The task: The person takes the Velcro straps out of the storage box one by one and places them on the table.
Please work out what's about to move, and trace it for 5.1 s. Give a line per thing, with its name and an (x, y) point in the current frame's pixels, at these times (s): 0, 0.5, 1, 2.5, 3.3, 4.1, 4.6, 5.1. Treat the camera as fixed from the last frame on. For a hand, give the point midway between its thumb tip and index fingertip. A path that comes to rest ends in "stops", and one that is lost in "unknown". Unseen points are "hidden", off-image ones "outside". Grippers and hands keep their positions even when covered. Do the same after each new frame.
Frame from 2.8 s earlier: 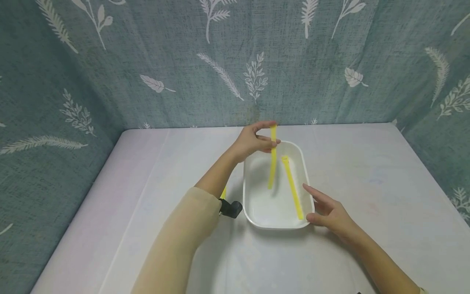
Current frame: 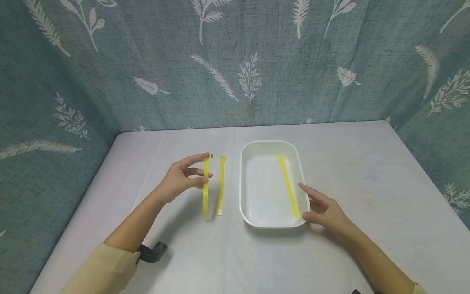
left hand: (203, 167) (206, 163) (207, 161) (210, 164) (210, 165) (208, 156) (220, 150) (236, 141)

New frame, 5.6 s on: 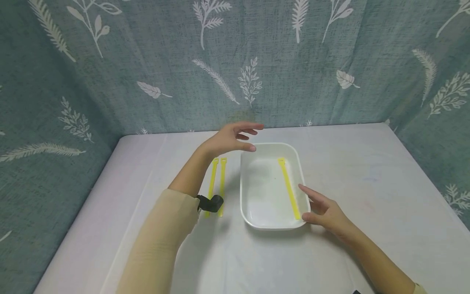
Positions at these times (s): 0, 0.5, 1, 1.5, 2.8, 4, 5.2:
yellow Velcro strap: (290, 189) (290, 189) (290, 189) (290, 189) (288, 192) (284, 188) (280, 182)
left hand: (253, 138) (262, 138) (273, 152) (280, 159) (277, 170) (276, 162) (278, 154)

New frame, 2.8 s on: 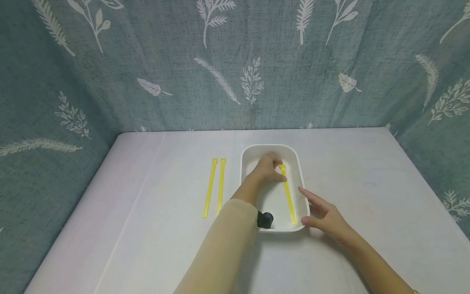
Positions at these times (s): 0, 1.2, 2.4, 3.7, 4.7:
yellow Velcro strap: (289, 194) (284, 190) (281, 184) (274, 168) (263, 159)
left hand: (277, 171) (276, 164) (278, 155) (272, 140) (261, 129)

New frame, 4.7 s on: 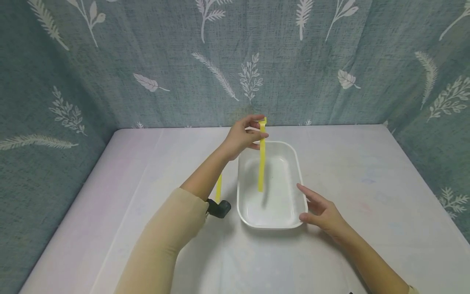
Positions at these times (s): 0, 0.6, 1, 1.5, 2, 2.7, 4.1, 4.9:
yellow Velcro strap: (262, 156) (249, 151) (238, 155) (219, 166) (200, 178) (193, 184) (197, 185) (197, 185)
left hand: (260, 126) (246, 121) (234, 125) (216, 135) (195, 147) (192, 156) (195, 161) (194, 161)

